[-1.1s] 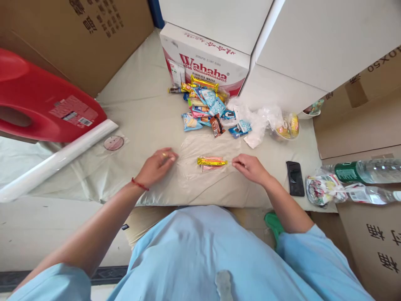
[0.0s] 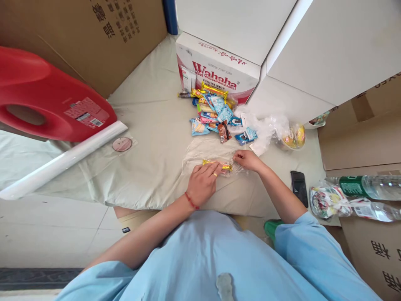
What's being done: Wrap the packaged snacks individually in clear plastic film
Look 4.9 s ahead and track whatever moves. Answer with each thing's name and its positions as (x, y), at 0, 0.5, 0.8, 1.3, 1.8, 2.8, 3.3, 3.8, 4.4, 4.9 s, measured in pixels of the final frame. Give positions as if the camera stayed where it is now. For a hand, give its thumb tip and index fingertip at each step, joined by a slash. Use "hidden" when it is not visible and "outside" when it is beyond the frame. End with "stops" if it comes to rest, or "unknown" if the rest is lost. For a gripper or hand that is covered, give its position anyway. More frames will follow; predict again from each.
yellow snack bar: (217, 166) (217, 166) (217, 166) (207, 164) (213, 163) (218, 166) (205, 160) (220, 158) (322, 155) (320, 175)
pale pink snack packet: (224, 171) (224, 171) (224, 171) (219, 169) (213, 167) (218, 166) hidden hidden (319, 160) (322, 178)
clear plastic film sheet: (212, 161) (215, 160) (214, 159) (201, 160) (219, 167) (220, 167) (203, 161) (221, 158) (321, 158) (322, 176)
crumpled pile of plastic film: (264, 127) (264, 127) (264, 127) (264, 127) (264, 127) (264, 127) (264, 127) (264, 127) (264, 127) (254, 127)
left hand: (213, 178)/(223, 167) (214, 173)/(222, 166) (214, 172)/(221, 166) (208, 176)/(218, 172) (198, 156)/(192, 153) (214, 176)/(220, 165) (201, 189)/(211, 185) (184, 188)/(189, 187) (243, 143)/(245, 133) (262, 128)/(267, 130)
right hand: (234, 158)/(235, 161) (219, 141)/(215, 137) (219, 141)/(218, 144) (217, 172)/(213, 171) (212, 178)/(205, 174) (234, 165)/(235, 167) (201, 166)/(208, 158) (223, 162)/(221, 155) (334, 159)/(333, 155) (334, 174)/(332, 169)

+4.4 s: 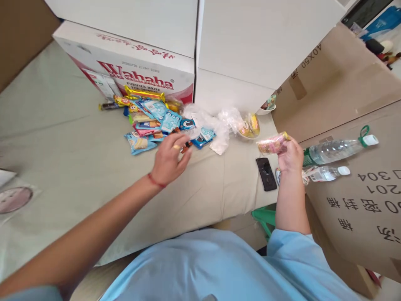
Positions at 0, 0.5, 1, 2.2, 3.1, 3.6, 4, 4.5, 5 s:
yellow snack bar: (274, 140) (277, 159) hidden hidden hidden hidden hidden hidden hidden
pale pink snack packet: (272, 146) (277, 165) hidden hidden hidden hidden hidden hidden hidden
clear plastic film sheet: (273, 145) (277, 162) hidden hidden hidden hidden hidden hidden hidden
clear bowl of snacks: (249, 126) (249, 126) (249, 126) (251, 125) (267, 111) stops
crumpled pile of plastic film: (216, 124) (211, 126) (207, 125) stops
clear plastic film sheet: hidden hidden hidden hidden hidden hidden hidden (204, 151) (156, 204)
left hand: (192, 151)/(192, 138) (218, 126)/(224, 126) (204, 147)/(210, 138) (204, 148)/(210, 138) (204, 148)/(211, 138) (196, 156)/(202, 150) (146, 230)/(155, 226) (136, 229)/(157, 219) (145, 206)/(150, 206)
right hand: (284, 142)/(282, 138) (287, 156)/(285, 151) unknown

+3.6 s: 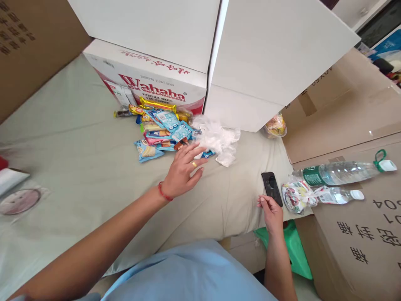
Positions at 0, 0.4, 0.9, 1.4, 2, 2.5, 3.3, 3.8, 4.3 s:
clear plastic film sheet: hidden hidden (203, 173) (149, 223) (162, 239) (163, 227) (157, 214) (160, 194) (155, 202)
left hand: (202, 168)/(209, 162) (146, 244)/(154, 240) (136, 245)/(158, 233) (147, 219)/(152, 218) (154, 236)/(158, 228) (151, 231)/(151, 228) (138, 200)/(138, 210) (134, 211)/(135, 220) (99, 230)/(82, 226)
right hand: (262, 199)/(259, 197) (252, 148)/(250, 146) (204, 191)/(205, 193) (171, 214)/(170, 207) (171, 218)/(180, 209) (193, 199)/(197, 189) (179, 210)/(186, 197) (193, 193)/(202, 180) (197, 198)/(202, 194)

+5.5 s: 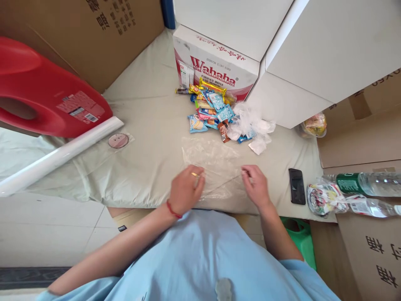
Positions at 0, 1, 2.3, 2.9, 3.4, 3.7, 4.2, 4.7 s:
clear plastic film sheet: (214, 167) (201, 179) stops
bright pink snack packet: hidden hidden (221, 134) (247, 186) (207, 168) (205, 169) (205, 174) (206, 168)
left hand: (201, 174)/(203, 171) (195, 161)/(198, 149) stops
right hand: (243, 173)/(239, 168) (242, 172)/(242, 163) (222, 120)/(221, 128) (239, 177)/(240, 182) (205, 163)/(202, 157) (208, 175)/(205, 164) (209, 184)/(204, 168) (202, 162)/(202, 155)

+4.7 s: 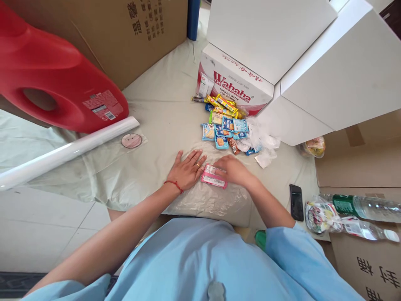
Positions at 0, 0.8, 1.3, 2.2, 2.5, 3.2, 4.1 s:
clear plastic film sheet: (212, 189) (212, 189) (212, 189) (214, 172) (213, 171) (218, 169) (217, 172)
yellow snack bar: hidden (210, 163) (219, 179) (238, 182) stops
left hand: (203, 167)/(207, 157) (203, 168)/(207, 157) (200, 167)/(205, 155) (193, 153)/(188, 155) (209, 160)/(209, 150) (218, 168)/(215, 170) (215, 167)/(217, 145)
right hand: (212, 171)/(211, 163) (219, 170)/(219, 166) (211, 185)/(211, 167) (239, 175)/(235, 178) (235, 175)/(233, 179) (241, 174)/(239, 176) (222, 173)/(219, 173)

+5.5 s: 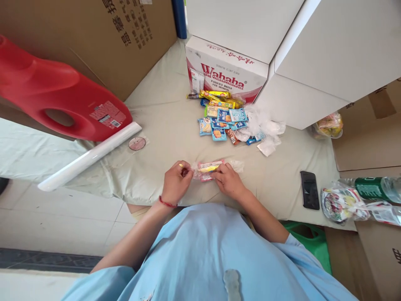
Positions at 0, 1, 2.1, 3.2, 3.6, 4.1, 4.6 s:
clear plastic film sheet: (215, 169) (207, 166) (205, 161) (229, 170) (262, 158) (293, 130) (293, 132)
bright pink snack packet: (211, 171) (206, 166) (204, 161) (229, 170) (262, 158) (293, 130) (293, 132)
yellow snack bar: (210, 168) (203, 167) (197, 164) (238, 165) hidden hidden hidden
left hand: (192, 170)/(192, 171) (213, 184)/(219, 173) (206, 168)/(206, 163) (226, 192)/(228, 171) (214, 178)/(209, 164) (195, 186)/(195, 178) (195, 187)/(199, 182)
right hand: (215, 178)/(210, 178) (218, 165)/(217, 167) (211, 167)/(206, 165) (225, 179)/(227, 168) (266, 165)/(266, 158) (296, 132)/(295, 132) (298, 132)/(295, 134)

